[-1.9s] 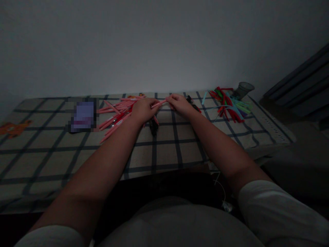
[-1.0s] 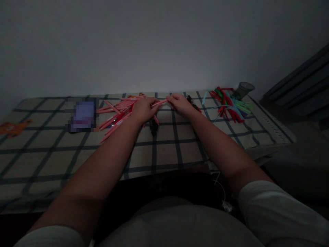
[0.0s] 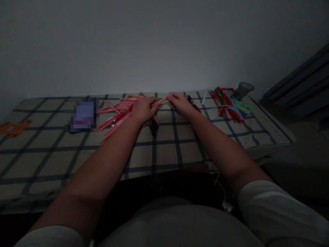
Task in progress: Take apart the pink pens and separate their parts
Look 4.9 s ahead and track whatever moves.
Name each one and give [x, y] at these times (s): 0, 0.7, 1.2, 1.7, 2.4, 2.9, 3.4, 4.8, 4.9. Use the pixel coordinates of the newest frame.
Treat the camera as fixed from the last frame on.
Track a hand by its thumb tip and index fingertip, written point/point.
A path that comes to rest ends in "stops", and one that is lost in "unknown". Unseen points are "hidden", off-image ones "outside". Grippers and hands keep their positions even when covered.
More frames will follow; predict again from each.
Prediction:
pink pen barrel: [164, 99] [172, 92] [174, 90] [176, 90] [170, 101] [170, 105] [174, 102] hidden hidden
right hand: [164, 95]/[167, 100] [167, 85]/[173, 93] [171, 84]/[174, 92] [174, 82]/[177, 91] [167, 101]/[170, 102] [166, 104]/[169, 103] [172, 101]/[173, 100] [166, 92]/[171, 96] [167, 91]/[171, 96]

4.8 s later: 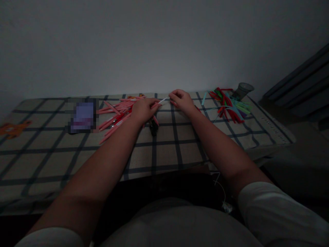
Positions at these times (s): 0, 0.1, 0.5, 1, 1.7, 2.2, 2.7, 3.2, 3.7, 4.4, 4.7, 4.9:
white pen refill: [163, 101] [162, 101] [162, 100] [162, 101] [162, 100] [161, 100] [162, 100] [161, 98] [164, 99] [166, 97] [173, 91] [175, 95]
right hand: [166, 92]/[171, 97] [167, 91]/[171, 96] [170, 97]/[174, 99] [169, 103]/[170, 103] [170, 104]/[172, 104] [172, 105]/[174, 107] [171, 102]/[174, 104] [168, 98]/[168, 99] [161, 100]/[163, 103] [161, 97]/[165, 100] [171, 84]/[174, 91] [171, 88]/[173, 91]

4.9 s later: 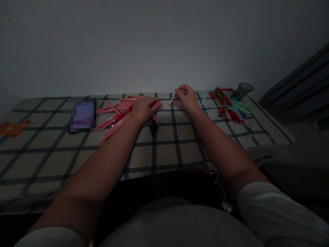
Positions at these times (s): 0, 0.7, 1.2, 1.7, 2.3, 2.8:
white pen refill: [175, 95] [171, 105] [173, 105] stops
right hand: [172, 88]/[174, 91] [173, 106]/[175, 108] [175, 106]/[176, 109] [173, 103]/[176, 107] stops

